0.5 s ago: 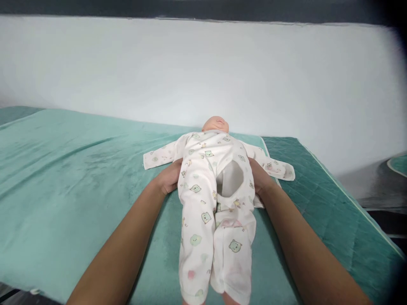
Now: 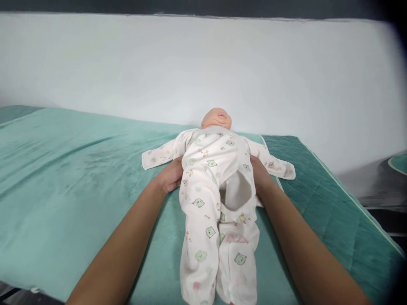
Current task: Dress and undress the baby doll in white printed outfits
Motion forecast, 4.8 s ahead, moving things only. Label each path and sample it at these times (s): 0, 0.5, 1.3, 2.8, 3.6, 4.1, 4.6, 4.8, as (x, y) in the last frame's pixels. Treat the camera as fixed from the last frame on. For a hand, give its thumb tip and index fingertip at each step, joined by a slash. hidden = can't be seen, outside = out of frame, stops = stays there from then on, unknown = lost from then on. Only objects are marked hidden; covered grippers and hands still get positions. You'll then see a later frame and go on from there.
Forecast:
white printed baby pants: (219, 205) (214, 205) (216, 200) (213, 198) stops
left hand: (201, 165)/(203, 155) (195, 157)/(199, 158) (196, 160)/(198, 153) (198, 145)/(199, 143) (190, 136)/(190, 139) (185, 137)/(186, 139) stops
right hand: (233, 157)/(229, 157) (233, 158)/(230, 157) (237, 157)/(233, 152) (222, 142)/(228, 146) (220, 133)/(224, 140) (225, 141)/(230, 146) (224, 134)/(227, 138) (223, 135)/(225, 139)

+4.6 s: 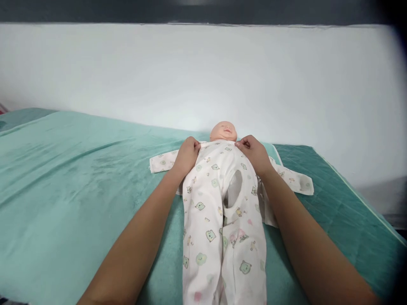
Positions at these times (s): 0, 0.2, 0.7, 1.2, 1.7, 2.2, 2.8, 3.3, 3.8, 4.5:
white printed baby pants: (223, 212) (223, 212) (224, 214) (223, 217) (220, 223) (223, 223) (222, 220) (219, 232) (222, 233) (227, 245)
left hand: (199, 146)/(198, 148) (197, 145)/(198, 148) (203, 148)/(200, 151) (201, 160)/(192, 164) (201, 166)/(190, 171) (193, 204)/(188, 207) (194, 263)/(189, 269) (164, 282)/(159, 292) outside outside
right hand: (237, 143)/(240, 147) (235, 144)/(237, 147) (233, 150)/(232, 150) (227, 158)/(234, 162) (215, 166)/(212, 160) (240, 159)/(231, 156) outside/(212, 304) outside outside outside

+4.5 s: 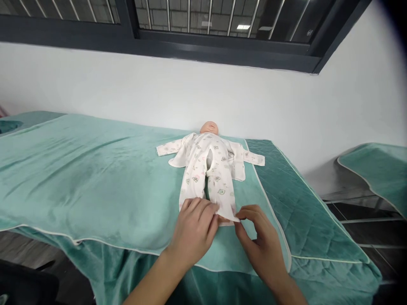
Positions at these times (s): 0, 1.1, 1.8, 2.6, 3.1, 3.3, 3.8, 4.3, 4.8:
white printed baby pants: (207, 178) (206, 177) (206, 176) (208, 165) (207, 169) (207, 168) (207, 167) (207, 166) (204, 166)
white printed baby shirt: (209, 141) (209, 141) (209, 141) (209, 141) (209, 141) (209, 141) (209, 141) (209, 141) (196, 148)
left hand: (214, 217)/(220, 211) (176, 216)/(180, 216) (191, 142)/(193, 142) (198, 134)/(197, 138) (193, 135)/(193, 136) (195, 135)/(197, 137) (196, 134)/(200, 135) (190, 135)/(193, 134) (177, 147)/(171, 149)
right hand: (239, 221)/(235, 219) (207, 216)/(203, 217) (223, 148)/(222, 144) (217, 136)/(219, 142) (217, 135)/(219, 139) (216, 135)/(217, 138) (217, 134)/(215, 136) (219, 133)/(218, 135) (202, 137)/(198, 133)

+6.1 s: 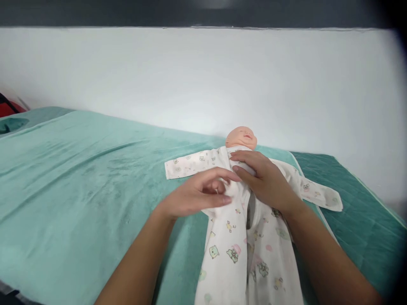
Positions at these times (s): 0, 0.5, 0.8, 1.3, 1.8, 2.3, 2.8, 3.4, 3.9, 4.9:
white printed baby shirt: (228, 164) (230, 170) (236, 173) (239, 170) (241, 172) (242, 174) (243, 175) (247, 182) stops
left hand: (231, 200)/(237, 184) (233, 218)/(245, 213) (215, 174)/(221, 176) (248, 198)/(243, 184) (247, 196)/(234, 190) (243, 190)/(239, 196) (243, 188)/(242, 195) (217, 209)/(209, 208) (212, 220)/(209, 220) (168, 164)/(166, 159)
right hand: (238, 167)/(230, 160) (243, 169)/(227, 169) (250, 165)/(235, 166) (240, 147)/(236, 147) (234, 150)/(232, 147) (244, 146)/(239, 147) (249, 152)/(245, 148) (241, 227)/(236, 229) (251, 227)/(237, 226) (259, 236)/(250, 239)

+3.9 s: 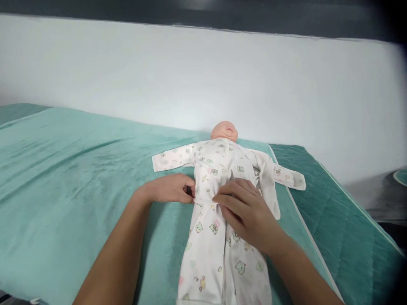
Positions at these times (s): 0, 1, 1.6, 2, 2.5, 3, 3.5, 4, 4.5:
white printed baby shirt: (225, 169) (224, 170) (225, 171) (227, 169) (233, 167) stops
left hand: (194, 203)/(193, 203) (155, 159)/(153, 154) (152, 150)/(150, 147) (167, 148)/(167, 141) (228, 141)/(233, 141) (226, 143)/(231, 141) (226, 143)/(232, 141) (225, 147)/(240, 138) (225, 147)/(237, 145)
right hand: (226, 204)/(214, 204) (233, 210)/(225, 213) (231, 213)/(221, 218) (274, 168)/(276, 172) (280, 163)/(281, 171) (251, 146)/(247, 148) (243, 158)/(250, 165) (234, 159)/(229, 164) (257, 196)/(270, 200)

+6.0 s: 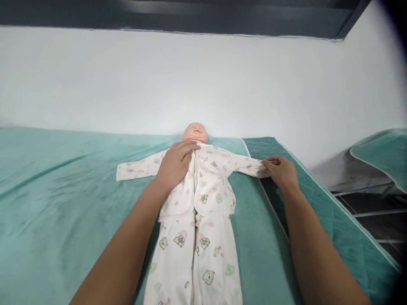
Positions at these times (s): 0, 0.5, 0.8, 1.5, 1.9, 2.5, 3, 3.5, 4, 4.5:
left hand: (189, 152)/(202, 150) (189, 152)/(202, 150) (189, 152)/(202, 150) (189, 152)/(202, 150) (189, 151)/(202, 150) (177, 153)/(185, 149) (178, 163)/(186, 160) stops
right hand: (264, 161)/(265, 162) (257, 162)/(261, 161) (262, 161)/(259, 154) (270, 162)/(270, 153) (237, 157)/(234, 146) (199, 184)/(213, 184) (198, 187)/(195, 189) (211, 176)/(219, 193) (202, 209)/(204, 211) (213, 211)/(224, 218)

